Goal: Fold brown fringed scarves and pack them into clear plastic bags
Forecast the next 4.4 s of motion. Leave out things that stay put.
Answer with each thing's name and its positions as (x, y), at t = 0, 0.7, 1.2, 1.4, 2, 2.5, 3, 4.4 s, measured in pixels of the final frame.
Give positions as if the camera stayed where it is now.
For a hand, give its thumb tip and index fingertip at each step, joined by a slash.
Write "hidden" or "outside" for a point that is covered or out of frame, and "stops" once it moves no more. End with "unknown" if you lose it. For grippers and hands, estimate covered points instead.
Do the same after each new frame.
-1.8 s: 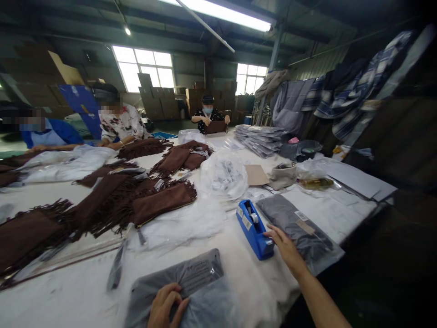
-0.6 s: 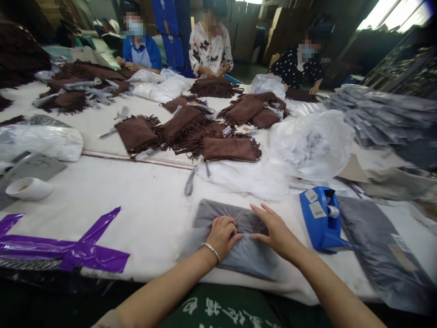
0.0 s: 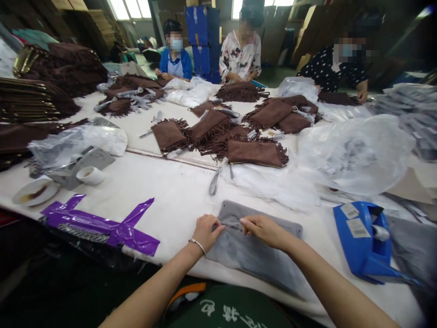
gray item in clear plastic bag: (258, 244) (255, 244) (258, 243) (258, 243) (261, 243) (260, 242) (258, 244) (238, 233)
left hand: (224, 226)/(219, 230) (222, 227)/(219, 231) (222, 227)/(219, 231) (222, 227)/(220, 231) (232, 230)/(230, 229) (227, 230)/(225, 231) (214, 233)/(213, 235) (119, 258)/(125, 266)

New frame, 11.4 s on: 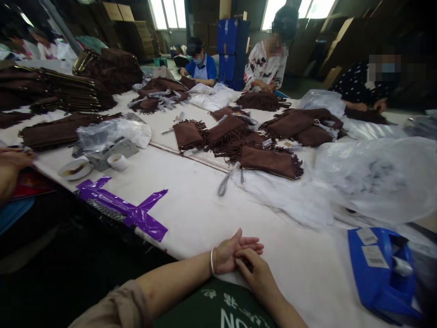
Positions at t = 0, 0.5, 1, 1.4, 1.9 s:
right hand: (239, 262)/(236, 259) (267, 257)/(272, 236) (243, 277)/(234, 261) (244, 276)/(238, 258) (252, 267)/(251, 245)

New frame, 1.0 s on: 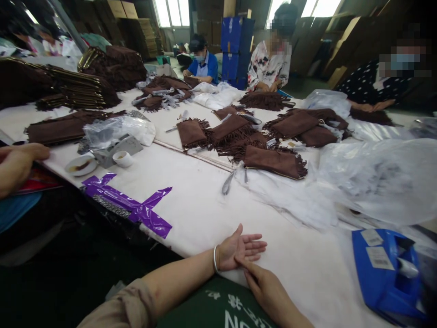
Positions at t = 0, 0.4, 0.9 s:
right hand: (248, 274)/(239, 258) (249, 273)/(243, 255) (256, 264)/(255, 243)

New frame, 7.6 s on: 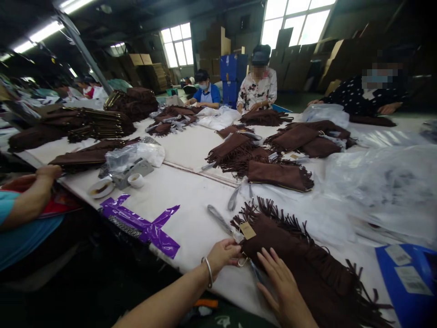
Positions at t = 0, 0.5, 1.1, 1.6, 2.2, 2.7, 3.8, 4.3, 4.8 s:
brown fringed pouch with strap: (300, 260) (302, 261) (300, 258) (298, 260) (304, 268) (312, 274) (309, 282) (308, 281) (307, 279)
left hand: (242, 250)/(242, 246) (236, 219)/(237, 214) (219, 258)/(219, 257) (223, 267)/(223, 263) (227, 268)/(226, 259) (246, 265)/(241, 270) (250, 270)/(251, 272) (230, 255)/(233, 255) (249, 268)/(244, 268)
right hand: (266, 286)/(261, 260) (249, 235)/(249, 220) (229, 222)/(226, 218) (248, 231)/(246, 230) (240, 242)/(236, 241) (282, 249)/(280, 255) (259, 273)/(247, 262) (258, 268)/(255, 269) (256, 280)/(257, 269)

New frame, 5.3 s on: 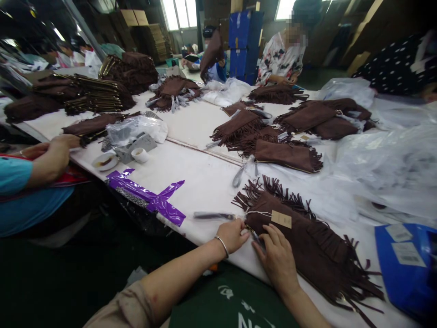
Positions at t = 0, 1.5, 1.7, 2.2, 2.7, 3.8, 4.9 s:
left hand: (249, 234)/(245, 232) (263, 234)/(259, 240) (270, 234)/(268, 246) (267, 236)/(249, 232) (261, 229)/(249, 229) (262, 249)/(260, 246) (270, 248)/(265, 242)
right hand: (257, 243)/(260, 240) (279, 257)/(281, 260) (279, 257)/(280, 260) (281, 258)/(281, 260) (275, 257)/(275, 260) (270, 234)/(267, 229) (278, 249)/(275, 235)

